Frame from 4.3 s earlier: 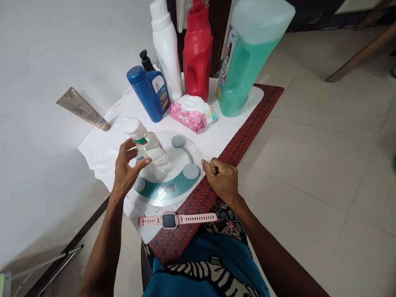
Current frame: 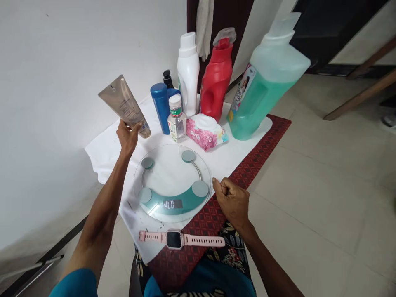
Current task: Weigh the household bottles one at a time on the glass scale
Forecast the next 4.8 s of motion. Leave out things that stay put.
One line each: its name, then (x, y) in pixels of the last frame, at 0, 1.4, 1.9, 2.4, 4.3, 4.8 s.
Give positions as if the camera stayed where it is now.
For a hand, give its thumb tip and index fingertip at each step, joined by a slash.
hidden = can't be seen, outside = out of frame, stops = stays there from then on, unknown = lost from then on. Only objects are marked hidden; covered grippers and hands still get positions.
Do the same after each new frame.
small clear bottle with white cap: (177, 119) (181, 115) (186, 126) (178, 168) (97, 124) (98, 122)
beige squeeze tube: (125, 106) (155, 86) stops
left hand: (142, 124)/(132, 122) (183, 105)/(171, 94) (181, 108)/(164, 97) (177, 160)/(166, 143) (110, 127)/(97, 125) (145, 122)/(126, 112)

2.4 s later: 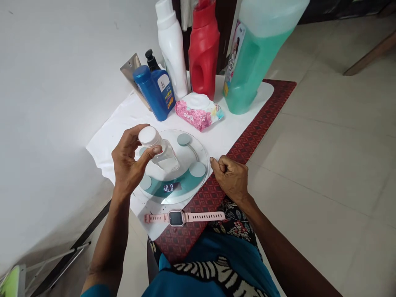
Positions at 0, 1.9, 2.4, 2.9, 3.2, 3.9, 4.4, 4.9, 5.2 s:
small clear bottle with white cap: (161, 152) (91, 123) stops
blue plastic bottle: (155, 92) (155, 92) (155, 92) (150, 90) (147, 88) (144, 151) (144, 148) (146, 148) (107, 132)
left hand: (161, 145)/(150, 129) (106, 124)/(92, 124) (136, 113)/(115, 106) unknown

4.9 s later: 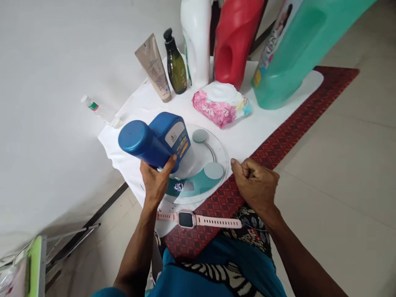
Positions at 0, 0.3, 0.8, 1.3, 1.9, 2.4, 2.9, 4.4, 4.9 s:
beige squeeze tube: (154, 68) (154, 68) (154, 68) (154, 68) (152, 67) (158, 124) (163, 134) (116, 86) (112, 85)
blue plastic bottle: (158, 143) (118, 123) (108, 117) (104, 115) stops
left hand: (173, 155)/(160, 152) (137, 131)/(124, 128) (117, 120)/(106, 120) (129, 109)/(94, 105) (160, 76)/(155, 76) (176, 136)/(168, 134) (158, 166)/(150, 153) (118, 65)/(113, 73) (145, 47)/(116, 31)

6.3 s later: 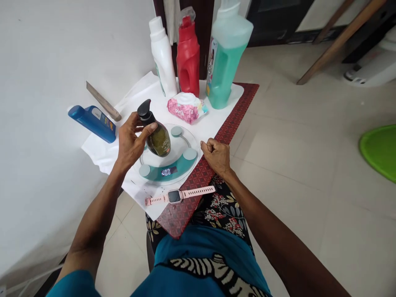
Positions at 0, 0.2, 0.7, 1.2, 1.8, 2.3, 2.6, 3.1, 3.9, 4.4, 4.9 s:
dark green pump bottle: (156, 134) (158, 134) (158, 134) (147, 126) (110, 105) (111, 108) stops
pink wet wipes pack: (187, 108) (187, 108) (187, 108) (187, 108) (187, 108) (187, 108) (187, 108) (193, 108) (169, 149) (171, 142) (171, 142)
left hand: (158, 124)/(151, 115) (158, 124)/(151, 117) (148, 140)/(144, 132) (155, 126)/(141, 123) (116, 101)/(104, 101) (126, 95)/(112, 98) (142, 98)/(121, 80) (182, 111)/(193, 95) (153, 137)/(171, 135) (138, 148)/(131, 132) (145, 154)/(131, 146)

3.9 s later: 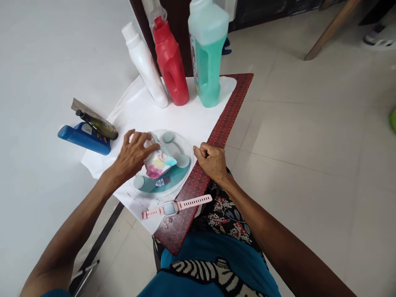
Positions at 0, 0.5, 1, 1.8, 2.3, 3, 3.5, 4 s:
pink wet wipes pack: (157, 161) (158, 154) (158, 154) (121, 123) (115, 114) (118, 120) stops
white detergent bottle: (145, 66) (145, 66) (145, 66) (145, 66) (145, 66) (143, 62) (124, 89) (120, 128)
left hand: (140, 150)/(159, 145) (124, 166)/(114, 150) (132, 171)/(118, 164) (123, 130)/(105, 119) (126, 117)/(113, 111) (150, 60)/(151, 76) (115, 85)/(115, 102) (102, 137)/(106, 155)

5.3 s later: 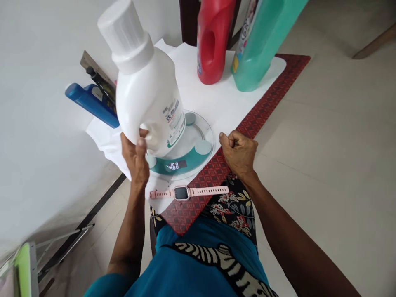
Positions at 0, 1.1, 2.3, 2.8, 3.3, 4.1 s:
white detergent bottle: (147, 95) (106, 95) (106, 102) stops
large jug of green detergent: (265, 40) (265, 40) (265, 30) (238, 58) (155, 110) (166, 100)
left hand: (135, 136)/(140, 138) (87, 93)/(99, 112) (120, 144)/(107, 148) stops
right hand: (220, 134)/(232, 149) (220, 133)/(232, 148) (271, 17)/(274, 32) (263, 75)/(289, 113) (150, 118)/(172, 137) (212, 129)/(215, 126)

